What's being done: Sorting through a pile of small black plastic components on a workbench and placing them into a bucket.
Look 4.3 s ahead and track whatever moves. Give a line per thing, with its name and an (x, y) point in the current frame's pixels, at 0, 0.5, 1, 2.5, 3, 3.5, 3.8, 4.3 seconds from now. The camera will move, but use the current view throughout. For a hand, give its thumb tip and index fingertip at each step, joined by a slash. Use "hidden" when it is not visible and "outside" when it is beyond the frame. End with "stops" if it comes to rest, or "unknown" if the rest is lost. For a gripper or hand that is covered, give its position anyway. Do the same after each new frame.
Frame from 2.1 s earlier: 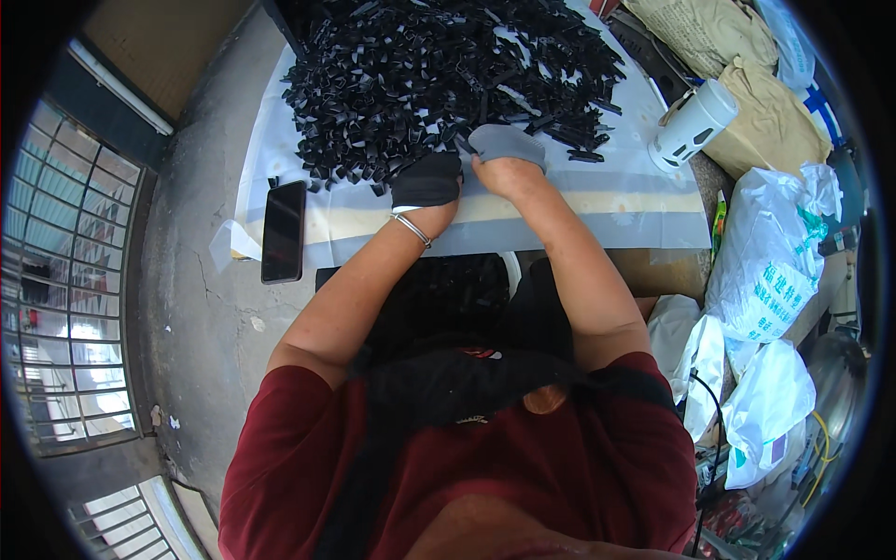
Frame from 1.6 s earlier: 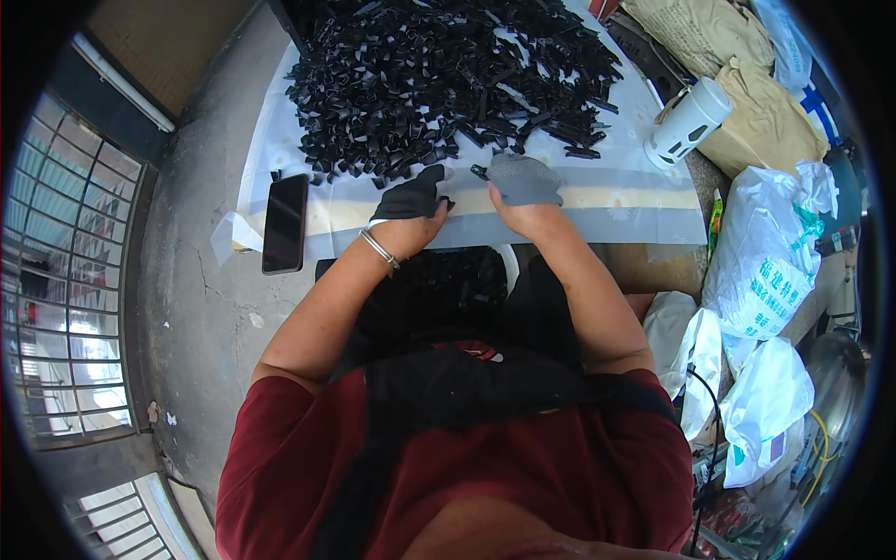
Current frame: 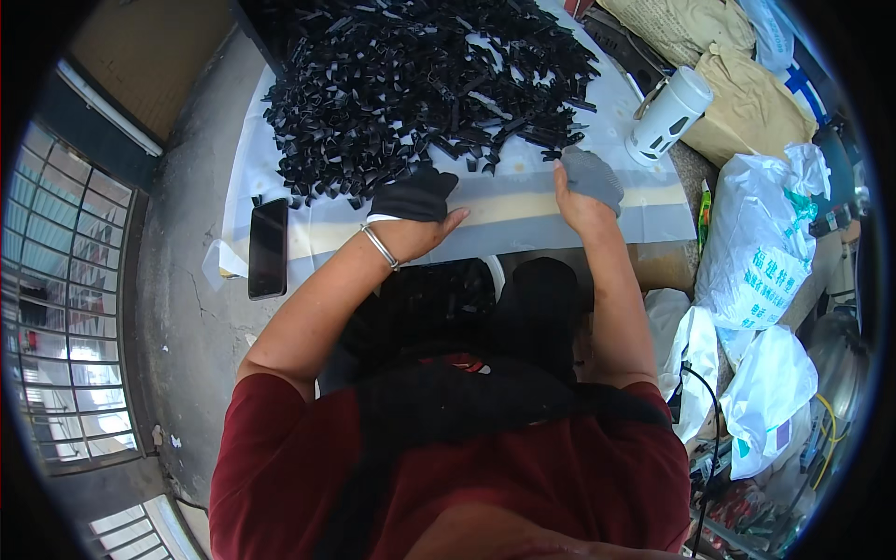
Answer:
black plastic strip: hidden hidden (485, 208) (440, 259) (434, 264) (439, 269) (436, 275) hidden
left hand: (465, 211)/(446, 187) (461, 195)/(457, 175) (417, 187)/(405, 173) (428, 259)/(431, 253) (411, 246)/(420, 261) (416, 244)/(422, 257) (428, 262)/(423, 271) (434, 199)/(430, 192)
right hand: (549, 164)/(557, 153) (494, 161)/(495, 140) (494, 216)/(495, 202) (434, 280)/(434, 254) (449, 281)/(451, 259) (452, 285)/(456, 264) (438, 289)/(437, 264) (496, 194)/(509, 183)

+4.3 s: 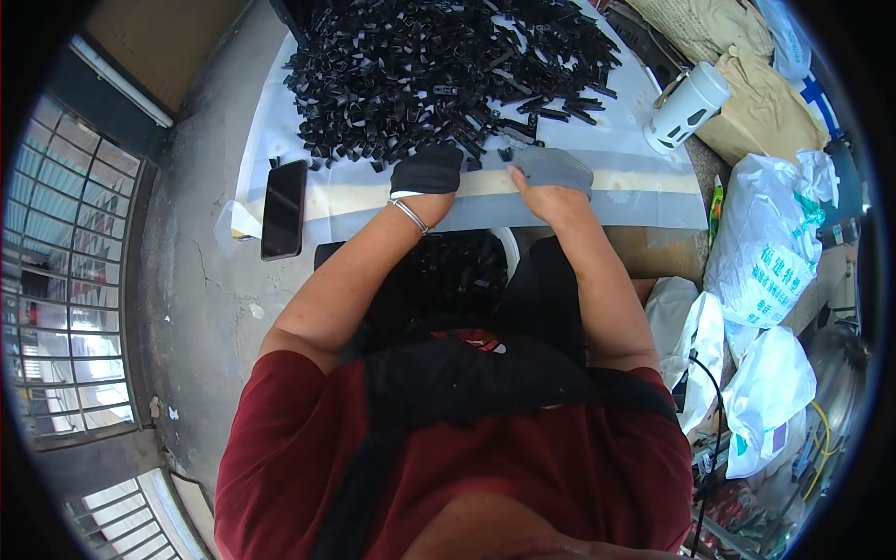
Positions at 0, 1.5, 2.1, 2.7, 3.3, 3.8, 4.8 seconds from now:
black plastic strip: hidden (470, 219) (456, 240) hidden hidden hidden hidden
black plastic strip: hidden (512, 147) (512, 147) (522, 148) (492, 173) (450, 206) (450, 221)
left hand: (454, 169)/(450, 162) (436, 203)/(442, 221) (450, 224)/(445, 233) (458, 172)/(459, 166) (422, 188)/(420, 171) (430, 190)/(443, 179) (439, 195)/(435, 216)
right hand: (516, 168)/(529, 159) (476, 239)/(484, 230) (450, 260)/(456, 243) (540, 167)/(540, 163) (502, 186)/(506, 173) (446, 219)/(455, 198) (470, 231)/(472, 216)

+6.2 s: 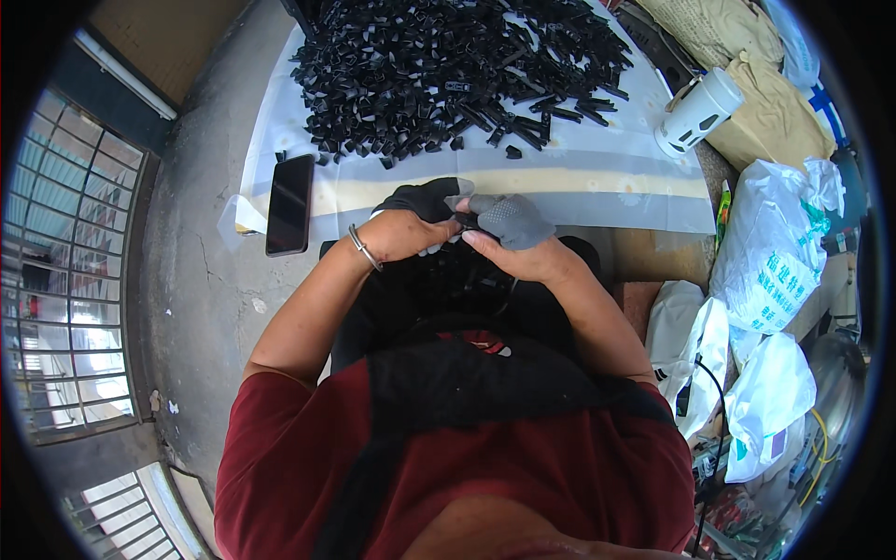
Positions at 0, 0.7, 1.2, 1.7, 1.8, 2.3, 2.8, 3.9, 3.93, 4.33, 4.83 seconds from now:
black plastic strip: hidden hidden hidden hidden hidden (490, 186) (479, 201) hidden hidden hidden hidden
small black plastic clip: (514, 151) (514, 151) (514, 151) (514, 151) (509, 157) (484, 187) (469, 196) hidden hidden hidden hidden
black plastic strip: hidden hidden hidden hidden hidden (505, 136) (505, 136) (502, 140) (502, 140) (471, 194) (465, 207)
left hand: (458, 222)/(462, 200) (449, 197)/(452, 221) (461, 203)/(458, 219) (504, 161)/(505, 150) (507, 148)/(511, 141) (477, 191)/(479, 196) (464, 190)/(470, 203) (454, 152)/(458, 143) (455, 156)/(457, 145) (470, 196)/(468, 183) (444, 178)/(461, 201)
right hand: (471, 230)/(466, 207) (477, 240)/(481, 220) (469, 235)/(473, 220) (529, 138)/(537, 135) (527, 142)/(533, 137) (495, 203)/(499, 191) (479, 220)/(486, 201) (502, 160)/(509, 146) (504, 161)/(510, 146) (475, 211)/(482, 200) (468, 220)/(474, 205)

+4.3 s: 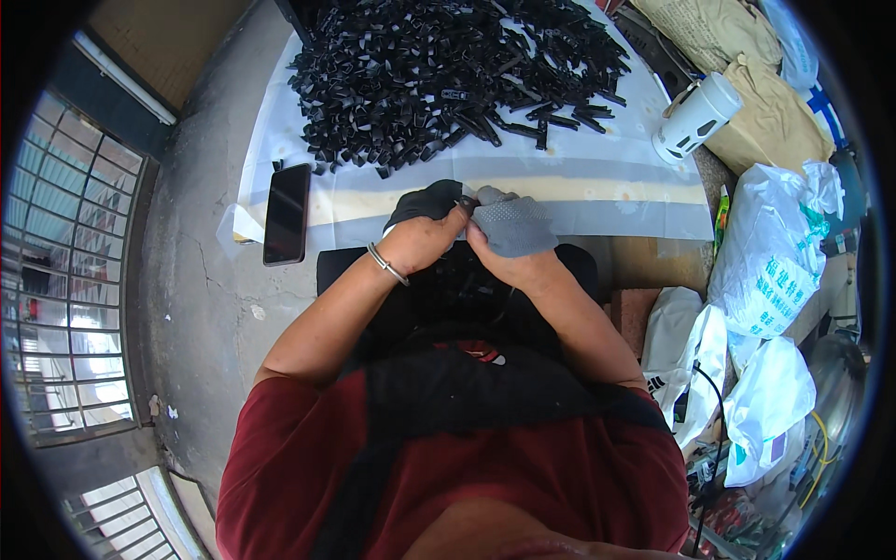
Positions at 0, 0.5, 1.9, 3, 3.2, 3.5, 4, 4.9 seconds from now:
black plastic strip: hidden hidden (460, 146) (459, 199) (452, 220) (455, 217) (459, 227) hidden
left hand: (466, 206)/(463, 192) (440, 188)/(457, 210) (433, 150)/(443, 141) (426, 214)/(427, 221) (443, 215)/(447, 228) (433, 200)/(440, 222) (447, 211)/(445, 225) (421, 172)/(424, 160)
right hand: (471, 221)/(477, 209) (463, 230)/(470, 215) (485, 139)/(485, 133) (470, 213)/(467, 192) (454, 233)/(456, 214) (461, 235)/(468, 223) (459, 245)/(464, 234) (499, 180)/(503, 164)

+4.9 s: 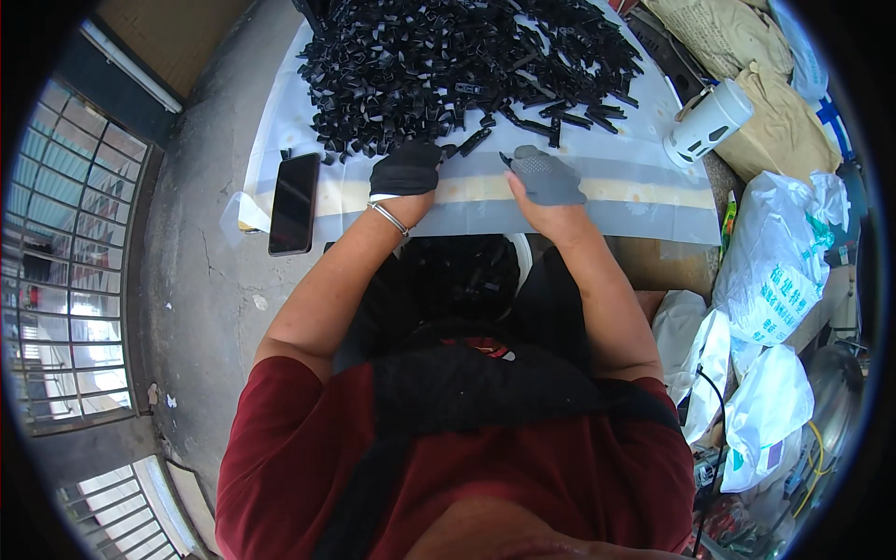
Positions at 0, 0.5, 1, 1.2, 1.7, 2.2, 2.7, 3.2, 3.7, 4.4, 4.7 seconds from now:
black plastic strip: (507, 160) (469, 209) (461, 221) (467, 215) (470, 229) hidden hidden hidden hidden hidden hidden
black plastic strip: (475, 141) (475, 141) (475, 141) (475, 141) (475, 141) (475, 141) (471, 175) (466, 218) (462, 219) (455, 227) hidden
left hand: (433, 167)/(436, 155) (454, 223)/(457, 208) (444, 194)/(464, 220) (441, 196)/(452, 218) (453, 203)/(450, 225) (452, 215)/(443, 224) (398, 165)/(402, 151) (441, 215)/(436, 198) (444, 208)/(447, 223) (450, 206)/(449, 224) (429, 212)/(412, 203)
right hand: (511, 178)/(515, 162) (470, 222)/(477, 211) (457, 229)/(474, 226) (474, 228)/(487, 224) (486, 240)/(490, 223) (460, 250)/(462, 229) (480, 159)/(485, 146) (471, 225)/(474, 206) (457, 235)/(462, 215) (459, 242)/(457, 220) (500, 186)/(507, 170)

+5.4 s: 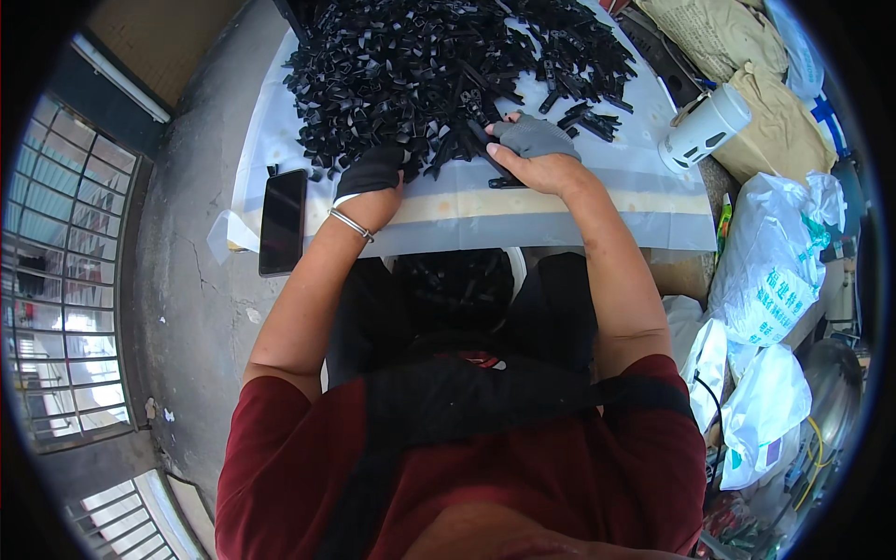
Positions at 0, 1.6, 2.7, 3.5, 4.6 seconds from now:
white bucket of black parts: (456, 287) (450, 303) (451, 289) (447, 329) (447, 329)
left hand: (397, 169)/(400, 153) (394, 272)/(398, 265) (395, 306)/(411, 303) (440, 301)/(446, 272) (436, 270)/(437, 281)
right hand: (498, 144)/(496, 125) (513, 271)/(514, 264) (499, 298)/(499, 293) (450, 304)/(452, 282) (456, 296)/(472, 290)

